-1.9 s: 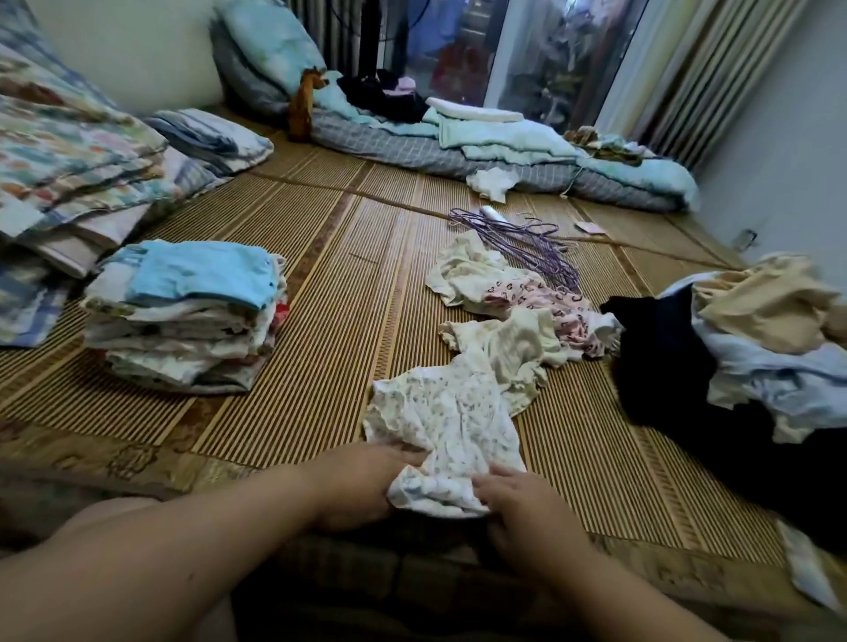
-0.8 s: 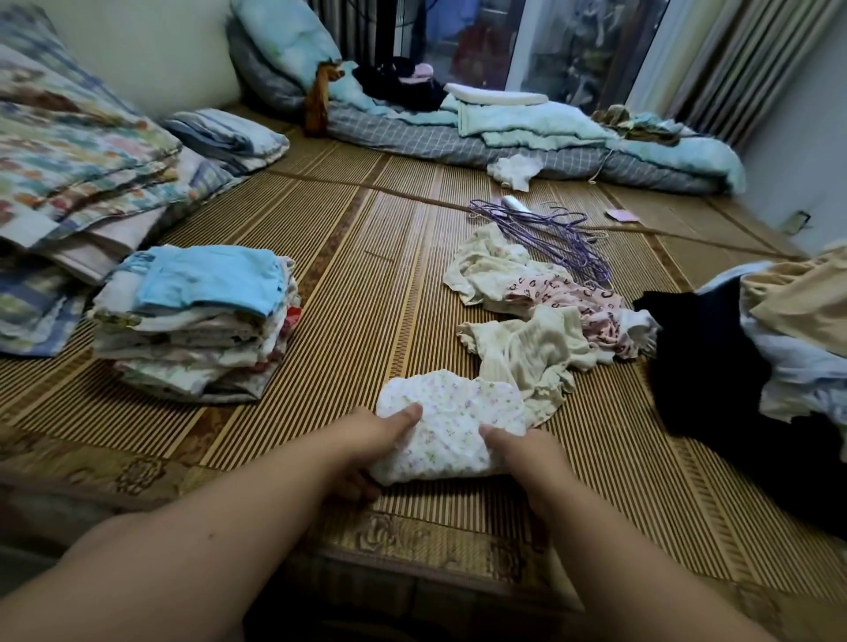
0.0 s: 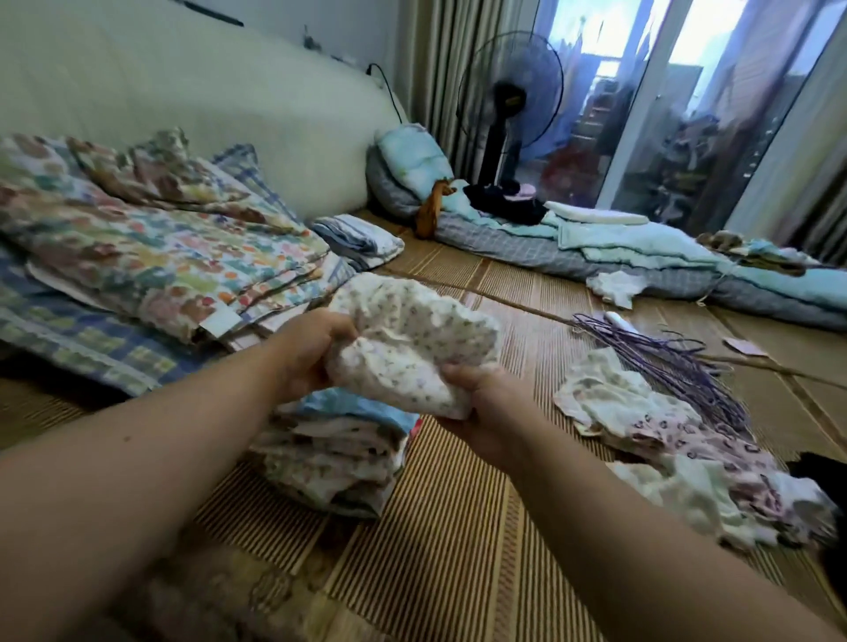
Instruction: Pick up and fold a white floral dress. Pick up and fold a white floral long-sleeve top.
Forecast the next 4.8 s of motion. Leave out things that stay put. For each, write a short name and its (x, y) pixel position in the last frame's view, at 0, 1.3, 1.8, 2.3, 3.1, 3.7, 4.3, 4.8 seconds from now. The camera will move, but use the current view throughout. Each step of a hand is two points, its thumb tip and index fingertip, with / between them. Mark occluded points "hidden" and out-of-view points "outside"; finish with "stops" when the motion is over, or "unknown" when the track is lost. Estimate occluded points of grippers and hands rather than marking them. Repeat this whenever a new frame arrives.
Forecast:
white small-floral dress: (413, 344) (378, 387) (371, 378) stops
white floral long-sleeve top: (606, 394) (606, 394) (606, 394) (615, 379) (644, 502) (652, 550) (677, 494) (791, 435)
white polka dot slip dress: (688, 496) (688, 496) (679, 529) (649, 498) outside outside outside outside
pink leopard-print garment: (721, 463) (721, 463) (721, 463) (682, 434) outside outside stops
left hand: (354, 342)/(376, 340) (408, 363)/(393, 332) (709, 618)/(683, 515) (645, 483)/(658, 403) (634, 577)/(644, 560) (615, 634)/(632, 630) (599, 559)/(603, 488) (765, 432)/(760, 408)
right hand: (440, 377)/(438, 362) (460, 404)/(479, 361) (701, 520)/(736, 495) (663, 479)/(673, 406) (637, 610)/(654, 566) (668, 590)/(685, 595) (715, 467)/(712, 476) outside

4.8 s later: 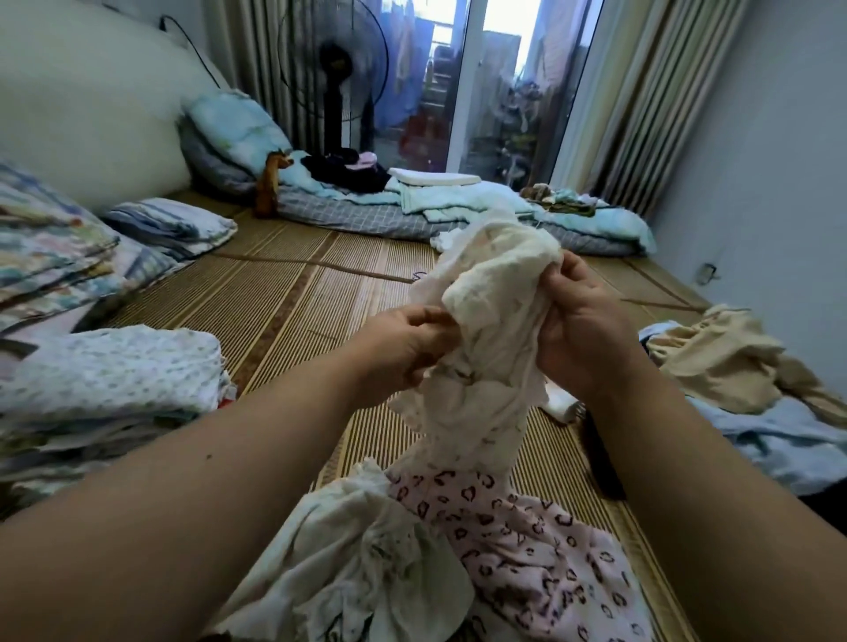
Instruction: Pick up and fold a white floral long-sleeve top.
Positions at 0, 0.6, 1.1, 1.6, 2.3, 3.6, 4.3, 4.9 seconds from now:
white floral long-sleeve top: (483, 338) (458, 370) (521, 366) (529, 394) (543, 440) (483, 335) (434, 401) (430, 397)
left hand: (463, 339)/(465, 321) (441, 255)/(474, 244) (492, 340)/(497, 323) (472, 334)/(463, 344) (607, 312)/(584, 281) (365, 146)/(375, 159) (344, 225)/(357, 208) (334, 228)/(325, 221)
right hand: (537, 265)/(529, 245) (511, 335)/(536, 266) (542, 203)/(546, 231) (593, 233)/(594, 241) (564, 295)/(558, 265) (596, 307)/(586, 302) (564, 224)/(567, 228) (585, 240)/(591, 249)

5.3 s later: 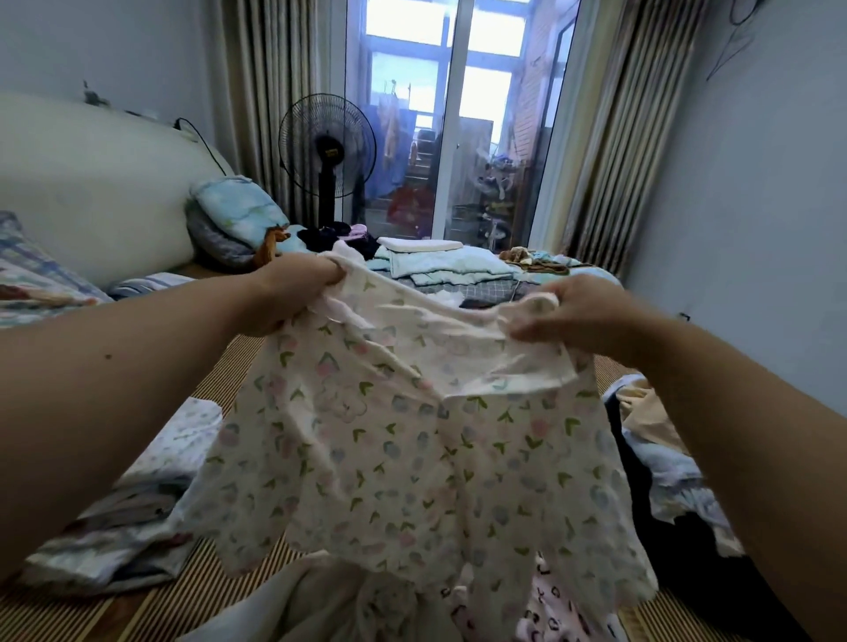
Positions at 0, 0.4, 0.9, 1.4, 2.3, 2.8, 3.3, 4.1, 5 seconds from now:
white floral long-sleeve top: (417, 443) (433, 444) (455, 567) (431, 607) outside outside outside (427, 641) (432, 547)
left hand: (347, 272)/(355, 284) (344, 284)/(341, 290) (342, 395)/(358, 358) (345, 467)/(341, 469) (256, 554)/(231, 564) (264, 523)/(237, 550) (298, 460)/(309, 438) (451, 480)/(436, 476) (371, 398)/(368, 398)
right hand: (509, 332)/(510, 326) (578, 281)/(572, 291) (603, 336)/(602, 344) (510, 446)/(518, 457) (568, 579)/(584, 568) (624, 635)/outside (483, 445)/(486, 434) (493, 543)/(495, 509) (527, 410)/(527, 401)

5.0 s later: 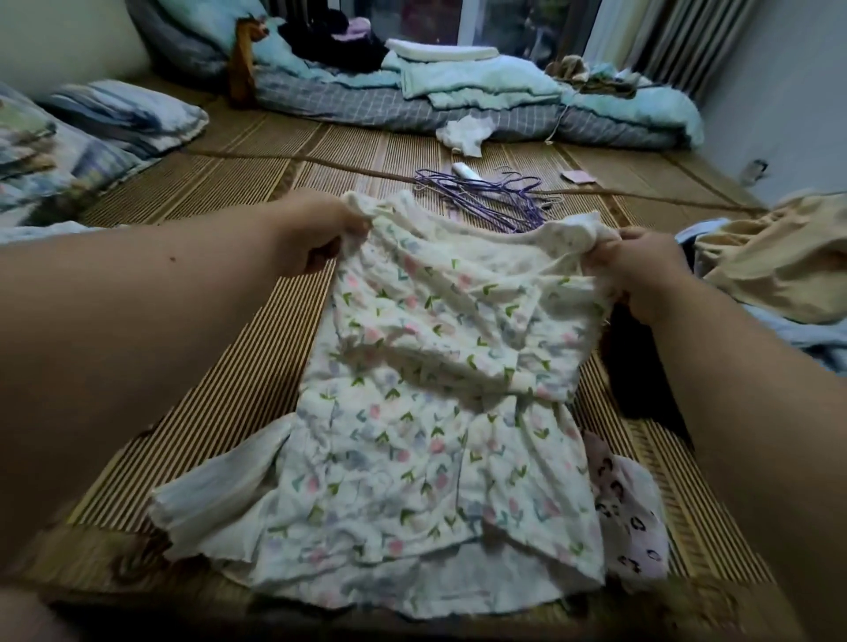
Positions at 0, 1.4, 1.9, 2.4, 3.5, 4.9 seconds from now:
white floral long-sleeve top: (443, 410) (422, 510) (433, 511) (504, 540) (542, 513) (146, 286)
left hand: (368, 233)/(364, 234) (396, 527)/(383, 421) (343, 449)/(313, 416) (499, 469)/(524, 428) (532, 482)/(495, 357) (64, 206)/(118, 236)
right hand: (580, 257)/(582, 244) (430, 528)/(482, 432) (367, 539)/(417, 436) (469, 478)/(463, 449) (580, 539)/(566, 515) (221, 222)/(197, 237)

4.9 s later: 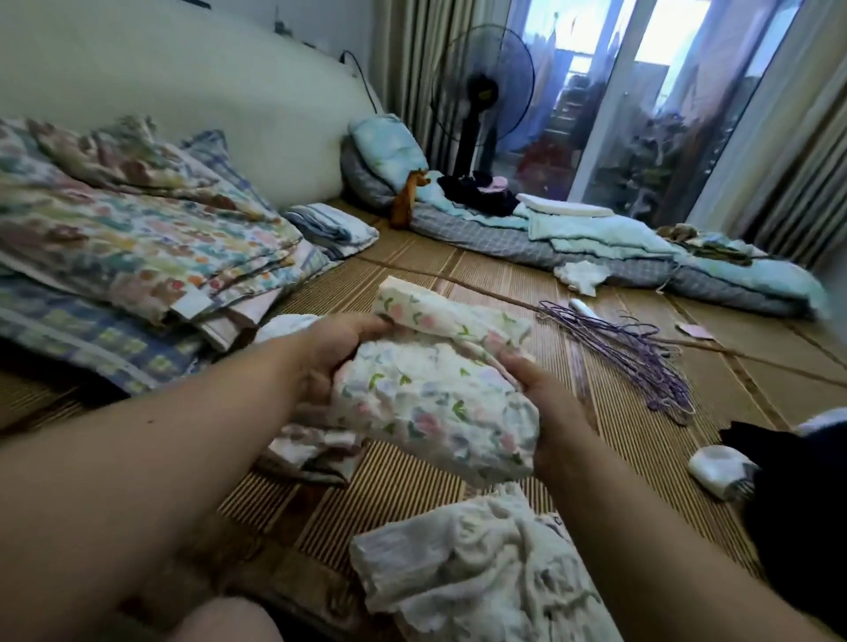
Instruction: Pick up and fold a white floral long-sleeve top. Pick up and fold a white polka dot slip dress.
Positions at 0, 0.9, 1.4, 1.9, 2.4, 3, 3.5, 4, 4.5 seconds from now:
white floral long-sleeve top: (443, 387) (333, 359) (323, 371) (296, 339) stops
white polka dot slip dress: (483, 569) (483, 569) (483, 569) (483, 569) (501, 583) (613, 458) (652, 531) (564, 502) (581, 483)
left hand: (395, 324)/(415, 346) (309, 289)/(315, 276) (315, 384)/(324, 329) (470, 536)/(477, 459) (519, 572)/(512, 565) (571, 402)/(578, 375) (766, 518)/(727, 459) (578, 443)/(598, 452) (492, 374)/(510, 365)
right hand: (491, 352)/(465, 356) (361, 299)/(378, 279) (303, 397)/(328, 328) (526, 521)/(528, 458) (587, 591)/(589, 594) outside/(840, 373) (718, 429)/(721, 416) (580, 541)/(595, 469) (702, 451)/(670, 453)

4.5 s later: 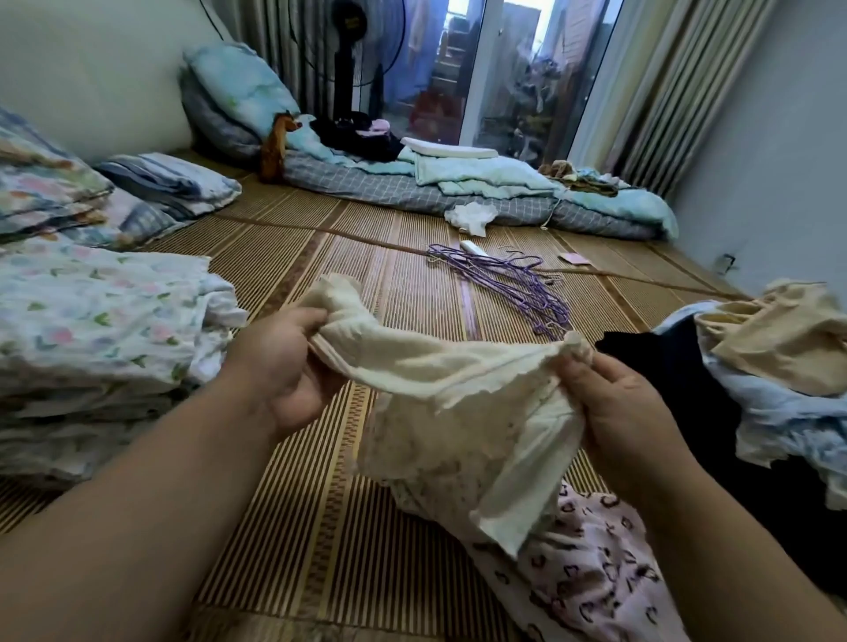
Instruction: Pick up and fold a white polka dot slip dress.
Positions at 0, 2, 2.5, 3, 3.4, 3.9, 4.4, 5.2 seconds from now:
white polka dot slip dress: (457, 417) (463, 437) (425, 535) (422, 514) (423, 506) (435, 512) (424, 513) (408, 480)
right hand: (557, 352)/(531, 362) (744, 185)/(736, 222) (498, 389)/(528, 364) (525, 454)/(533, 463) (532, 422)/(535, 432) (447, 423)/(438, 430) (466, 436)/(469, 436) (490, 474)/(493, 457)

